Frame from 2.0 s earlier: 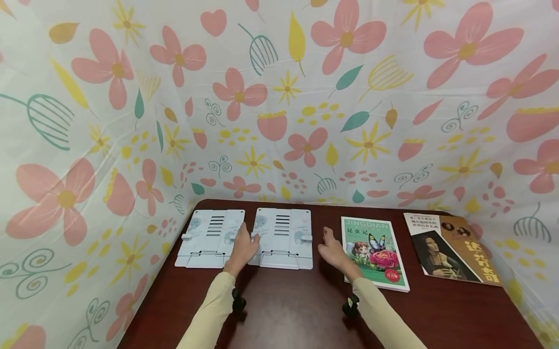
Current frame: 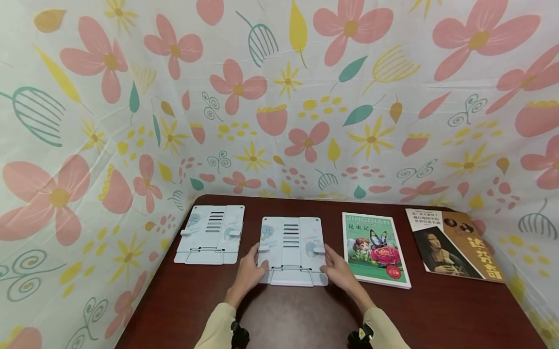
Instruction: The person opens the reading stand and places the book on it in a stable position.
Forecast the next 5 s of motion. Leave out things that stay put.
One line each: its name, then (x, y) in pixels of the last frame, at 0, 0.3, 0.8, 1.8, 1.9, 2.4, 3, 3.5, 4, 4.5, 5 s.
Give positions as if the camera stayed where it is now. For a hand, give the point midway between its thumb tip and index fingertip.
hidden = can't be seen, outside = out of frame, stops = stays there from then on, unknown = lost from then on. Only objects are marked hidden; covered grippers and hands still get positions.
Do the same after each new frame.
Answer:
white folding reading stand: (293, 250) (294, 255) (298, 262) stops
left hand: (272, 251) (272, 256) (274, 263) (278, 235) stops
right hand: (332, 255) (334, 261) (339, 268) (332, 292) stops

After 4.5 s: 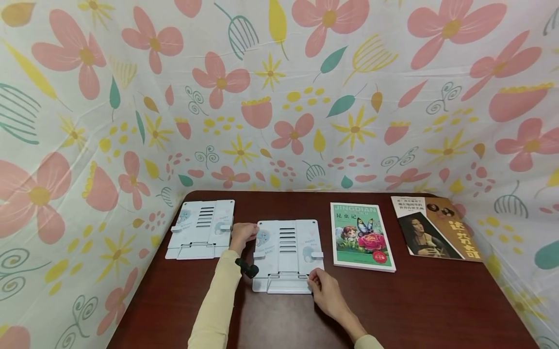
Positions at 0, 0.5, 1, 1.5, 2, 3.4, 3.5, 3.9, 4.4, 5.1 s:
white folding reading stand: (288, 256) (288, 255) (288, 256) (288, 255) (289, 256) (288, 252) (287, 252) (286, 256) (286, 263) (287, 271)
left hand: (266, 226) (266, 227) (266, 227) (267, 227) (267, 227) (260, 221) (259, 223) (255, 232) (254, 245) (252, 260)
right hand: (318, 281) (319, 283) (318, 283) (329, 241) (330, 230) (331, 218) (332, 218) (334, 227) (339, 240) (343, 259)

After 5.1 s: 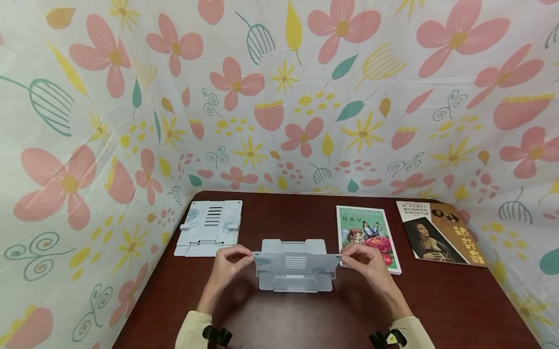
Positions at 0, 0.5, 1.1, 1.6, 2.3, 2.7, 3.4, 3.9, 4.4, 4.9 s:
white folding reading stand: (296, 269) (293, 269) (289, 266) (286, 260) (284, 256) (285, 256) (286, 256) (291, 256) (298, 258) (303, 259)
left hand: (261, 257) (259, 248) (263, 227) (279, 214) (283, 209) (285, 207) (288, 207) (304, 207) (320, 211) (329, 215)
right hand: (351, 258) (344, 273) (323, 278) (294, 265) (301, 258) (319, 274) (321, 273) stops

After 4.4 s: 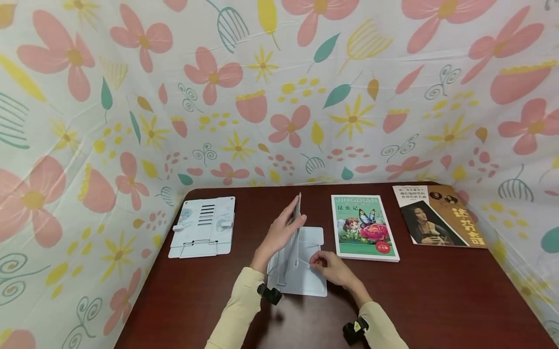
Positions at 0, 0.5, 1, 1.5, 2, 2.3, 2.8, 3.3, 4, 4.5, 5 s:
white folding reading stand: (292, 254) (297, 255) (296, 256) (294, 252) (291, 252) (287, 250) (282, 247) (279, 241) (277, 232) stops
left hand: (310, 205) (320, 208) (317, 207) (302, 207) (294, 209) (285, 212) (270, 216) (259, 221) (255, 227) (257, 226) (279, 196)
right hand: (320, 265) (320, 265) (318, 267) (300, 269) (301, 271) (305, 271) (313, 264) (320, 249) (324, 227) (325, 222) (373, 208)

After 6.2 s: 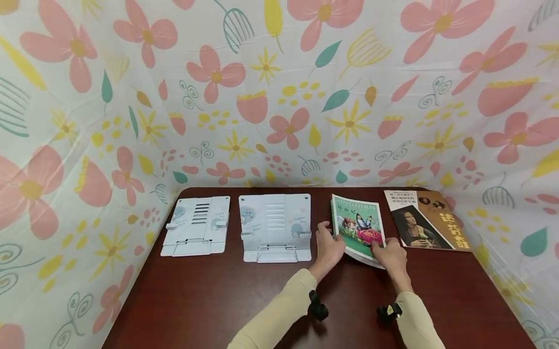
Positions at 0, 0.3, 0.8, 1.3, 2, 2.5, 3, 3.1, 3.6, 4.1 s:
green butterfly-cover book: (359, 229) (363, 224) (369, 217) (326, 193) (284, 199) (279, 209) (278, 216) stops
left hand: (345, 228) (351, 222) (335, 210) (294, 198) (264, 214) (260, 224) (261, 229) (261, 230) (252, 236) (255, 244)
right hand: (390, 243) (389, 244) (372, 230) (343, 212) (316, 210) (311, 220) (312, 226) (312, 226) (319, 233) (315, 244)

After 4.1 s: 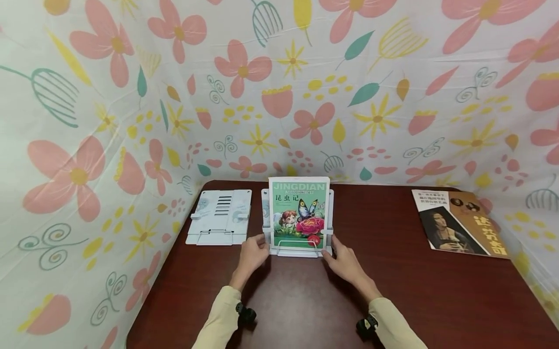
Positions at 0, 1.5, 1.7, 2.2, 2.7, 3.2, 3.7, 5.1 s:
white folding reading stand: (297, 227) (353, 211) (358, 209) (367, 206) stops
green butterfly-cover book: (299, 213) (357, 198) (362, 196) (371, 194) (374, 193) stops
left hand: (275, 239) (331, 223) (337, 221) (350, 220) (348, 228) (288, 229) (215, 220) (208, 225)
right hand: (336, 241) (392, 226) (396, 224) (406, 220) (409, 225) (364, 235) (296, 226) (257, 230)

